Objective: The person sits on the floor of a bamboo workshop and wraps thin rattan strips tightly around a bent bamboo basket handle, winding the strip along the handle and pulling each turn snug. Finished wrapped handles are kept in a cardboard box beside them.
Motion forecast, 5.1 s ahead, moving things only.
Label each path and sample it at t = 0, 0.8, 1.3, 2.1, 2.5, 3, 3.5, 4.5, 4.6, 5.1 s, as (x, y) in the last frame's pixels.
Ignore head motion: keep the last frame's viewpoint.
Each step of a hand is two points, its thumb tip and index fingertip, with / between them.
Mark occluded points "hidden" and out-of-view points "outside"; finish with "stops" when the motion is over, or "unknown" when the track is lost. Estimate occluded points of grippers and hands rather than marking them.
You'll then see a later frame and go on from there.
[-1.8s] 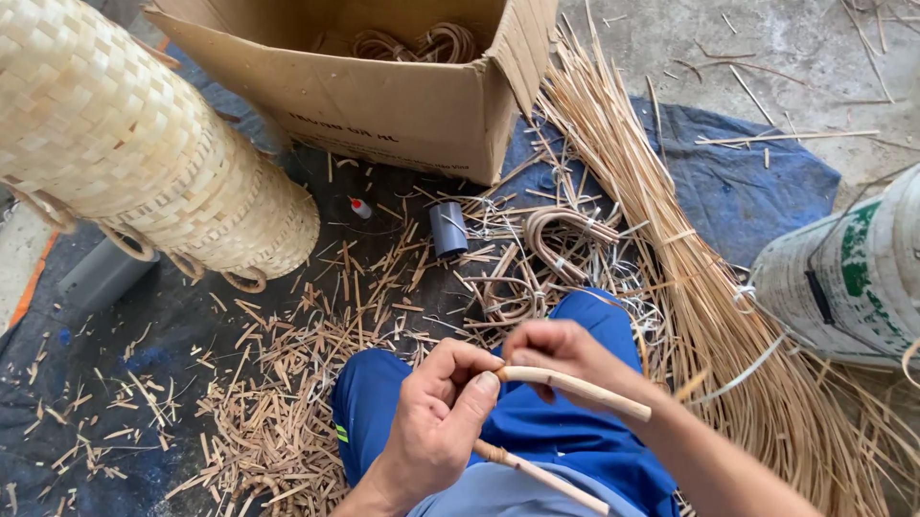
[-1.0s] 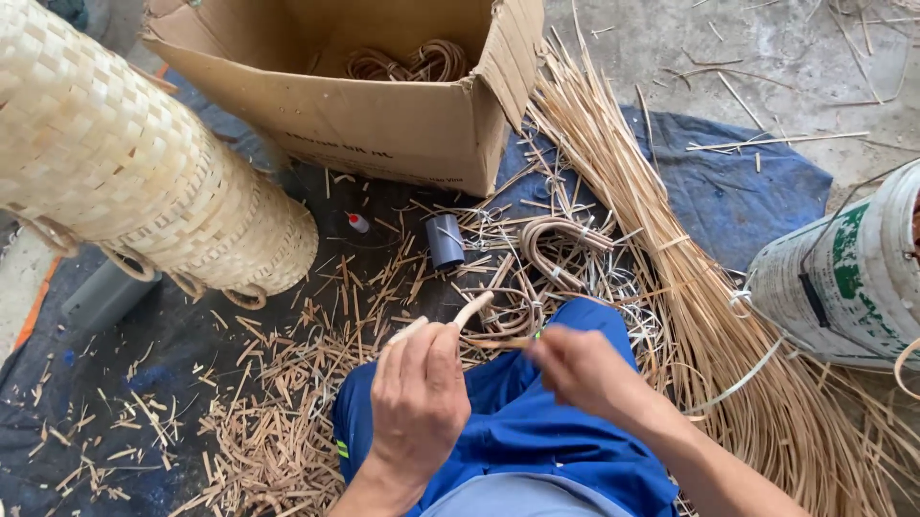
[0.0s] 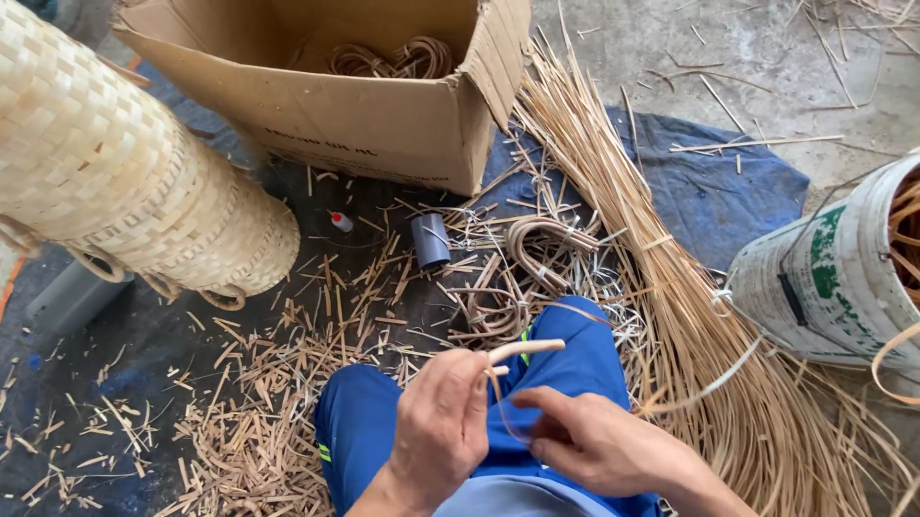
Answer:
U-shaped bamboo basket handle: (496, 359) (536, 393) (537, 378) (514, 419) (512, 440) (512, 451) (517, 373) (507, 376) (511, 373) (491, 362)
thin rattan wrapping strip: (500, 402) (550, 410) (550, 403) (521, 389) (528, 401) (522, 392) (529, 399) (541, 384) (540, 384) (517, 392)
left hand: (478, 371)/(476, 349) (545, 414)/(538, 392) (540, 401)/(540, 381) (495, 381)/(503, 372) (499, 396)/(508, 389) (499, 392)/(510, 401) (508, 393)/(512, 369) (494, 388)/(501, 362) (499, 394)/(507, 361) (484, 394)/(493, 358)
right hand: (531, 444)/(521, 416) (565, 413)/(547, 412) (561, 409)/(544, 415) (550, 414)/(534, 393) (551, 415)/(530, 410) (530, 376)/(527, 370) (534, 422)/(535, 408) (562, 398)/(551, 413) (559, 402)/(558, 405) (524, 410)/(522, 418)

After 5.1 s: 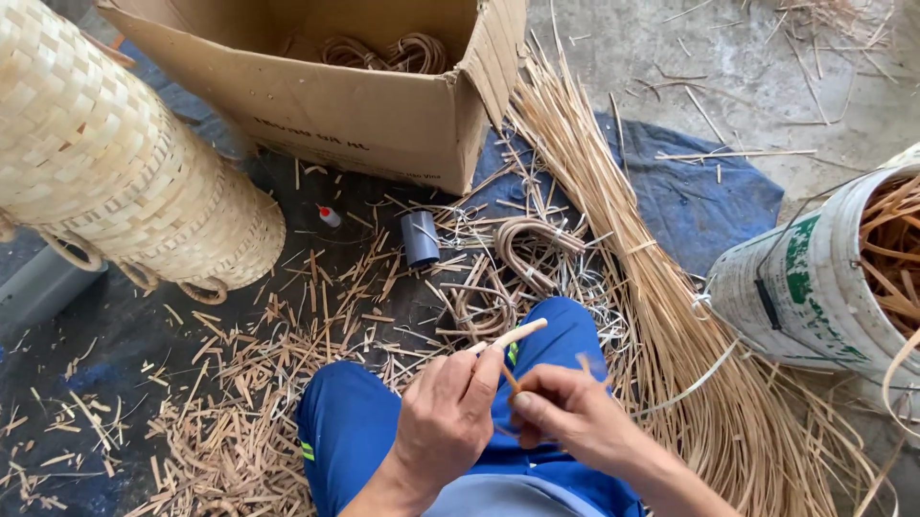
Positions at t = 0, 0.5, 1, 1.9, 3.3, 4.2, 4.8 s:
U-shaped bamboo basket handle: (492, 348) (484, 372) (488, 412) (502, 432) (469, 356) (476, 390) (496, 409)
thin rattan wrapping strip: (512, 381) (495, 362) (495, 386) (509, 361) (454, 253) (497, 279) (526, 301)
scissors with olive-gold handles: hidden hidden hidden hidden hidden (670, 446) (577, 383)
left hand: (484, 378)/(494, 342) (466, 362)/(468, 345) (461, 364)/(477, 362) (493, 385)/(502, 387) (448, 319)/(454, 318) (471, 352)/(478, 352) (492, 373)/(498, 373)
right hand: (519, 398)/(516, 406) (518, 379)/(520, 374) (509, 415)/(490, 417) (525, 357)/(512, 343) (605, 497)/(616, 503) (652, 462)/(671, 454) (570, 417)/(597, 420)

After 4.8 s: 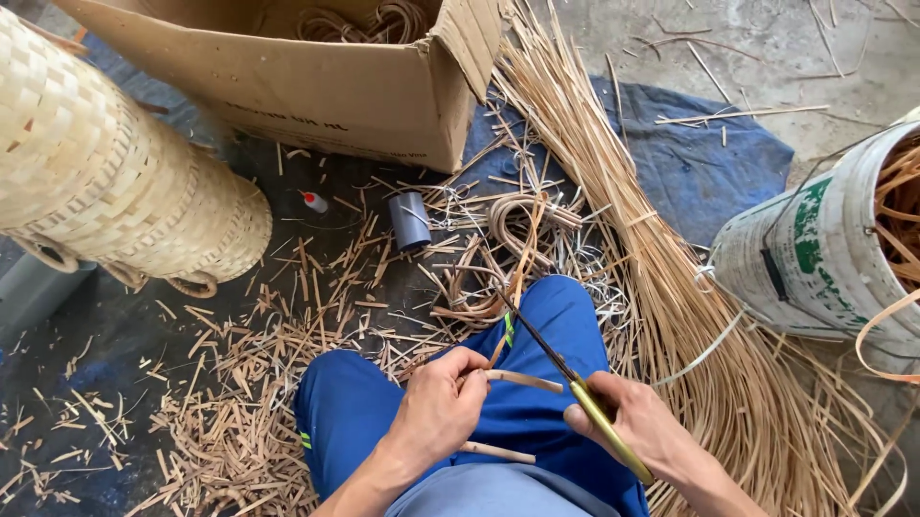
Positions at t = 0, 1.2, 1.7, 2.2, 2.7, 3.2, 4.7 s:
U-shaped bamboo basket handle: (486, 409) (501, 398) (487, 399) (488, 390) (480, 386) (510, 390) (463, 352)
thin rattan wrapping strip: (515, 294) (513, 396) (501, 396) (491, 380) (487, 367) (513, 357) (457, 328)
scissors with olive-gold handles: (572, 378) (651, 430) stops
left hand: (481, 372)/(488, 372) (508, 400)/(515, 385) (501, 408)/(508, 402) (470, 365)/(482, 359) (466, 354)/(479, 350) (500, 367)/(508, 370) (446, 327)/(455, 327)
right hand: (564, 414)/(595, 414) (532, 401)/(532, 382) (522, 393)/(521, 388) (505, 436)/(496, 390) (499, 385)/(499, 375) (520, 347)/(514, 349) (557, 318)/(551, 312)

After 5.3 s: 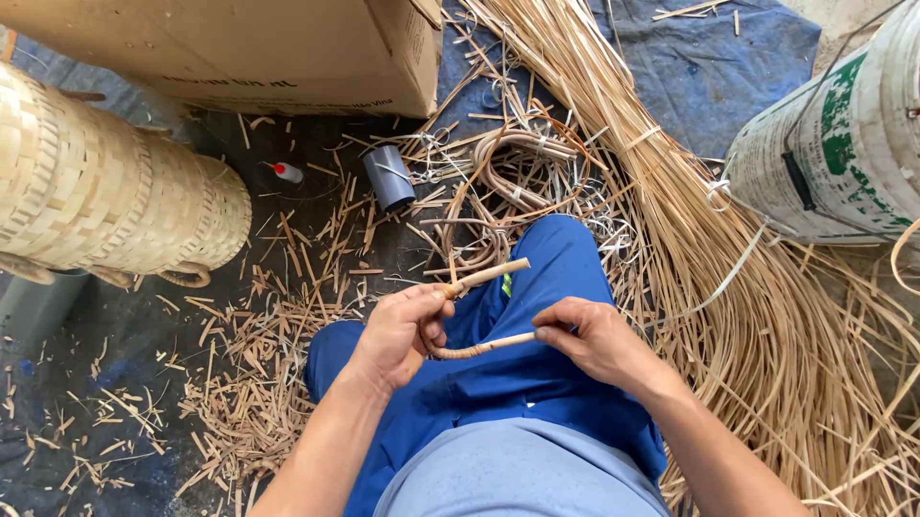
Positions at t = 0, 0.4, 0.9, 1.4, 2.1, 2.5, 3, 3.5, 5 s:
U-shaped bamboo basket handle: (463, 319) (495, 363) (495, 355) (497, 356) stops
thin rattan wrapping strip: (451, 292) (504, 379) (518, 375) (517, 374) (519, 373) (514, 365) (513, 352) (512, 354) (518, 363)
left hand: (438, 296)/(448, 293) (504, 384)/(513, 367) (506, 383)/(517, 369) (510, 381)/(521, 370) (516, 381)/(524, 368) (511, 373)/(517, 362) (504, 358)/(517, 346) (506, 361)/(516, 346) (512, 372)/(522, 360)
right hand: (544, 329)/(540, 318) (537, 358)/(523, 348) (540, 366)/(526, 370) (528, 359)/(531, 358) (544, 367)/(546, 365) (533, 363)/(536, 365) (523, 365)/(526, 344) (526, 365)/(528, 347) (537, 359)/(538, 358)

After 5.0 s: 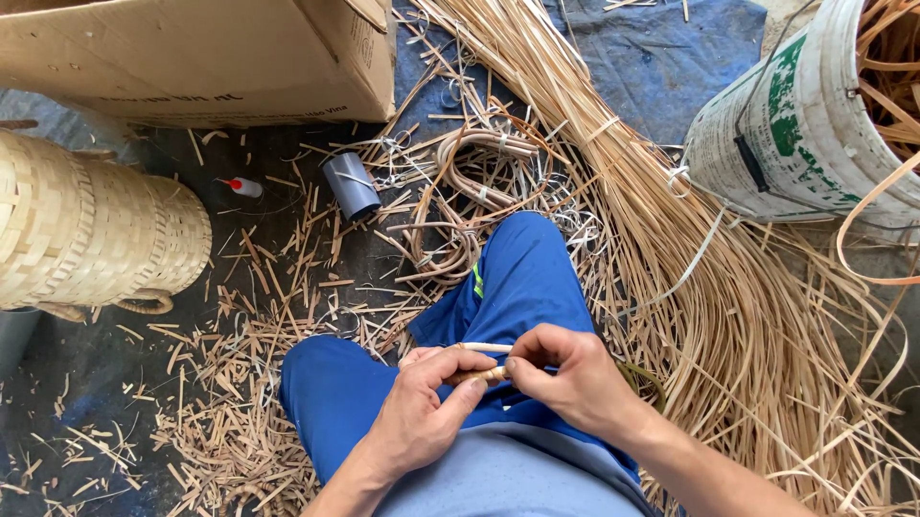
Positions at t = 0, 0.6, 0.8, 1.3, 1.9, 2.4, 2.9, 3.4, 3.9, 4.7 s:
right hand: (510, 368)/(512, 366) (501, 388)/(502, 362) (503, 372)/(498, 359) (501, 359)/(497, 366) (492, 388)/(496, 356) (497, 382)/(487, 357) (503, 375)/(495, 366) (501, 366)/(490, 371) (502, 369)/(488, 358) (503, 380)/(501, 378)

